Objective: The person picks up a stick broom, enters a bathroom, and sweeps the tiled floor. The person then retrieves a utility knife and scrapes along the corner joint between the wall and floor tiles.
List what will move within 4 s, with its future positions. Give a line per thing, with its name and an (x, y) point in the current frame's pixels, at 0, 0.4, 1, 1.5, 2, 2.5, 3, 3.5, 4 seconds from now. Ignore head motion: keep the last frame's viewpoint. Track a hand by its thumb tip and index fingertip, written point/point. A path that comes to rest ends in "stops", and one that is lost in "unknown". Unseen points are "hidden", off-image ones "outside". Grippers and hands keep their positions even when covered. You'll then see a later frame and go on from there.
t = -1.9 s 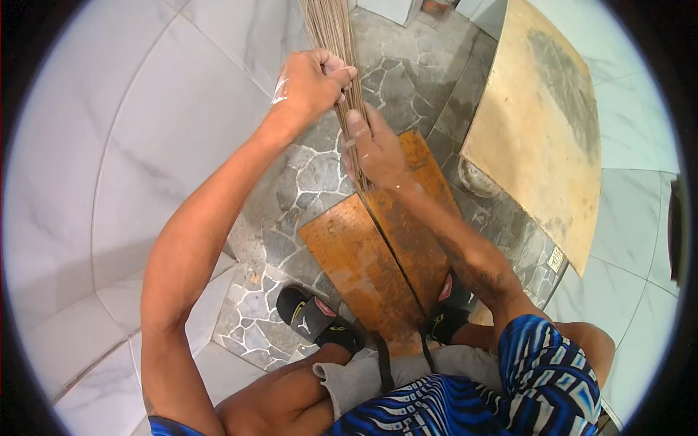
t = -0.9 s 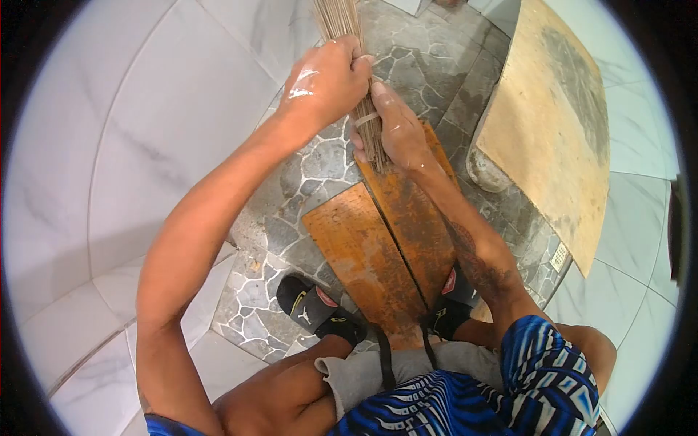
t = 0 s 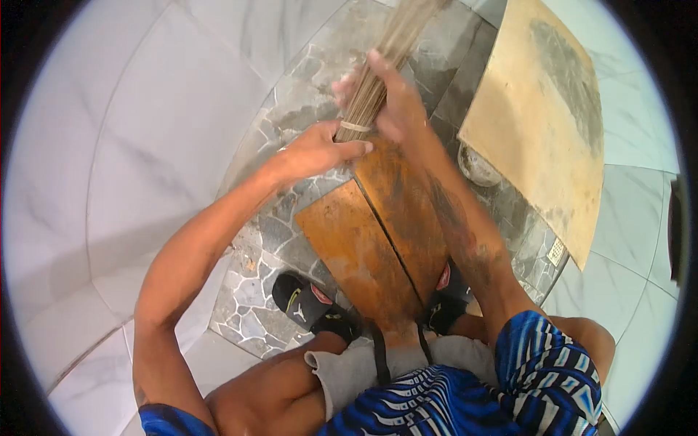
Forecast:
stick broom: (386, 63) (347, 102) (324, 115) (334, 107) (318, 101) (311, 115) (322, 127) (339, 125) (387, 103)
left hand: (373, 143)/(364, 147) (370, 173)/(370, 177) (350, 186)/(346, 181) (370, 204)/(368, 206) (355, 201)/(352, 201) (360, 209)/(354, 215) (357, 211)/(350, 215) (357, 252)/(369, 237) (338, 158)/(381, 183)
right hand: (369, 58)/(355, 70) (322, 91)/(325, 95) (296, 114)/(299, 119) (285, 69)/(301, 73) (280, 86)/(288, 91) (278, 104)/(288, 112) (293, 104)/(296, 113) (304, 41)/(294, 58) (400, 8)/(393, 20)

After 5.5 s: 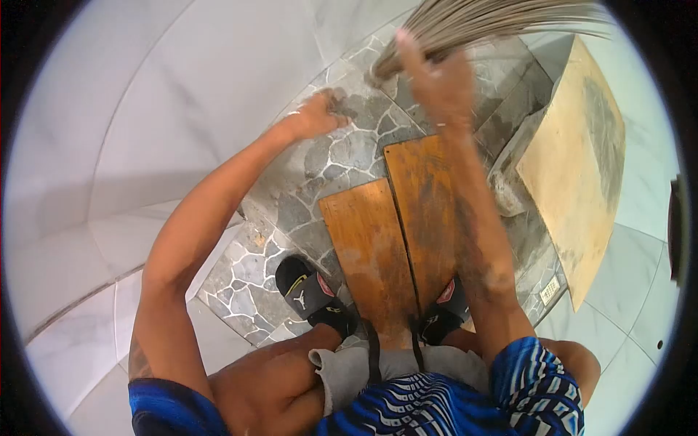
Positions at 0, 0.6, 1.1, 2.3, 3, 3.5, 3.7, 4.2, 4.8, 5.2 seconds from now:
stick broom: (442, 27) (412, 42) (402, 52) (405, 49) (419, 60) (419, 64) (421, 64) (420, 67) (415, 66) (413, 70)
left hand: (352, 122)/(341, 96) (362, 115)/(352, 76) (387, 100)/(382, 103) (356, 75)/(364, 102) (365, 69)/(375, 95) (360, 77)/(357, 96) (361, 79)/(357, 89) (365, 71)/(361, 90) (359, 70)/(354, 99) (361, 73)/(353, 106)
right hand: (389, 44)/(407, 47) (384, 66)/(398, 65) (399, 70)/(397, 76) (471, 29)/(478, 35) (487, 35)/(487, 36) (500, 31)/(504, 32) (493, 30)/(496, 32) (441, 49)/(440, 55) (401, 66)/(403, 72) (408, 65)/(407, 75)

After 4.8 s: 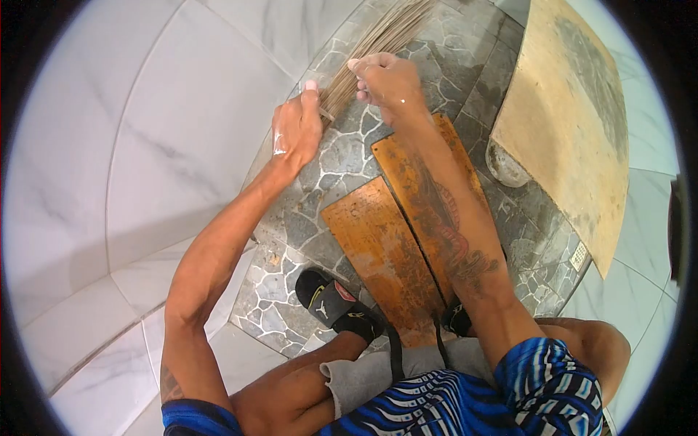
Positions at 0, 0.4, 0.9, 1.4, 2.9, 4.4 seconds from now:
stick broom: (365, 60) (366, 64) (384, 85) (362, 124) (338, 146) (375, 118)
left hand: (308, 84)/(319, 110) (312, 85)/(320, 117) (377, 146)/(391, 165) (422, 233)/(418, 238) (414, 275)/(405, 284) (420, 264)/(404, 267)
right hand: (350, 64)/(355, 70) (358, 62)/(363, 71) (370, 49)/(370, 61) (324, 74)/(333, 87) (302, 108)/(302, 128) (348, 49)/(338, 79)

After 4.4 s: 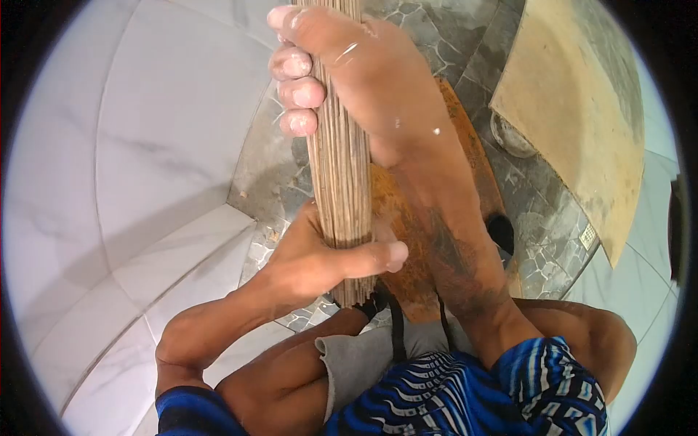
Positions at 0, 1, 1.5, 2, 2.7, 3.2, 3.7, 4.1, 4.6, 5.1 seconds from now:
stick broom: (333, 93) outside (348, 8) (238, 8) (290, 25) outside (323, 20) (339, 28) (385, 21) (356, 80)
left hand: (402, 254)/(387, 255) (311, 74)/(302, 43) (317, 96)/(296, 69) (302, 60)/(290, 27) (307, 109)/(296, 82) (302, 109)/(295, 84) (330, 126)/(330, 87) (340, 130)/(339, 108) (360, 260)/(358, 249) (383, 327)/(385, 316)
right hand: (287, 18)/(284, 54) (300, 44)/(324, 21) (316, 67)/(335, 51) outside (283, 59)/(302, 38) (272, 46)/(296, 24) (303, 38)/(328, 32) (330, 33)/(341, 44) (371, 40)/(374, 47) (375, 131)/(390, 115)

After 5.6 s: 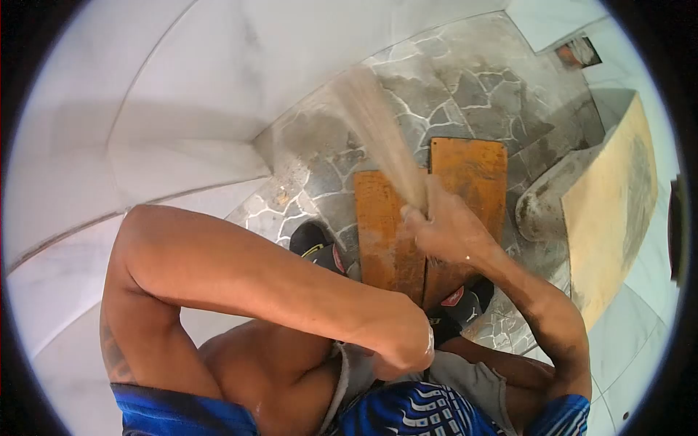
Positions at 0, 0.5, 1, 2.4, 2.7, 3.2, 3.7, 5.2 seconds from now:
stick broom: (384, 142) (349, 147) (328, 183) (310, 154) (307, 140) (323, 143) (298, 110) (318, 157)
left hand: (385, 357)/(386, 350) (390, 364)/(387, 352) (443, 388)/(463, 370) (368, 431)/(364, 419) (357, 432)/(354, 417) (346, 430)/(344, 415) (346, 430)/(337, 418) outside/(327, 415)
right hand: (400, 214)/(410, 199) (357, 238)/(371, 219) (372, 193)/(371, 183) (350, 151)/(346, 135) (349, 145)/(344, 128) (359, 116)/(353, 98) (343, 109)/(342, 97) (326, 177)/(344, 177)

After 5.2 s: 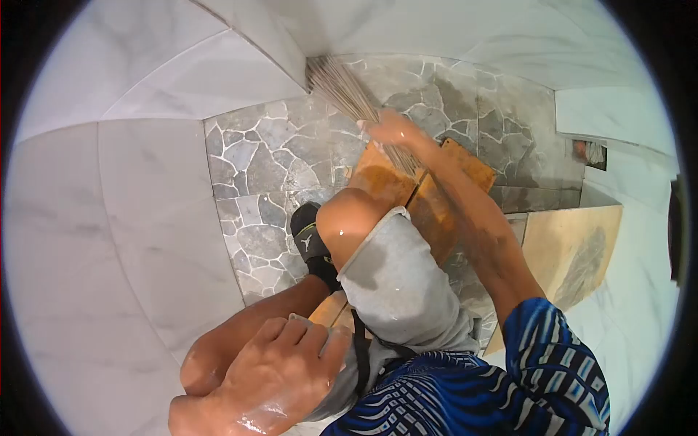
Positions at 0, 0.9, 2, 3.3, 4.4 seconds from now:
stick broom: (360, 107) (374, 104) (358, 94) (320, 162) (266, 202)
left hand: (334, 369)/(340, 339) (335, 374)/(344, 338) (323, 373)/(326, 359) (315, 408)/(307, 391) (271, 287)/(264, 283)
right hand: (361, 127)/(371, 134) (368, 145)/(368, 142) (401, 114)/(398, 99) (332, 198)/(327, 172) (263, 227)/(277, 223)

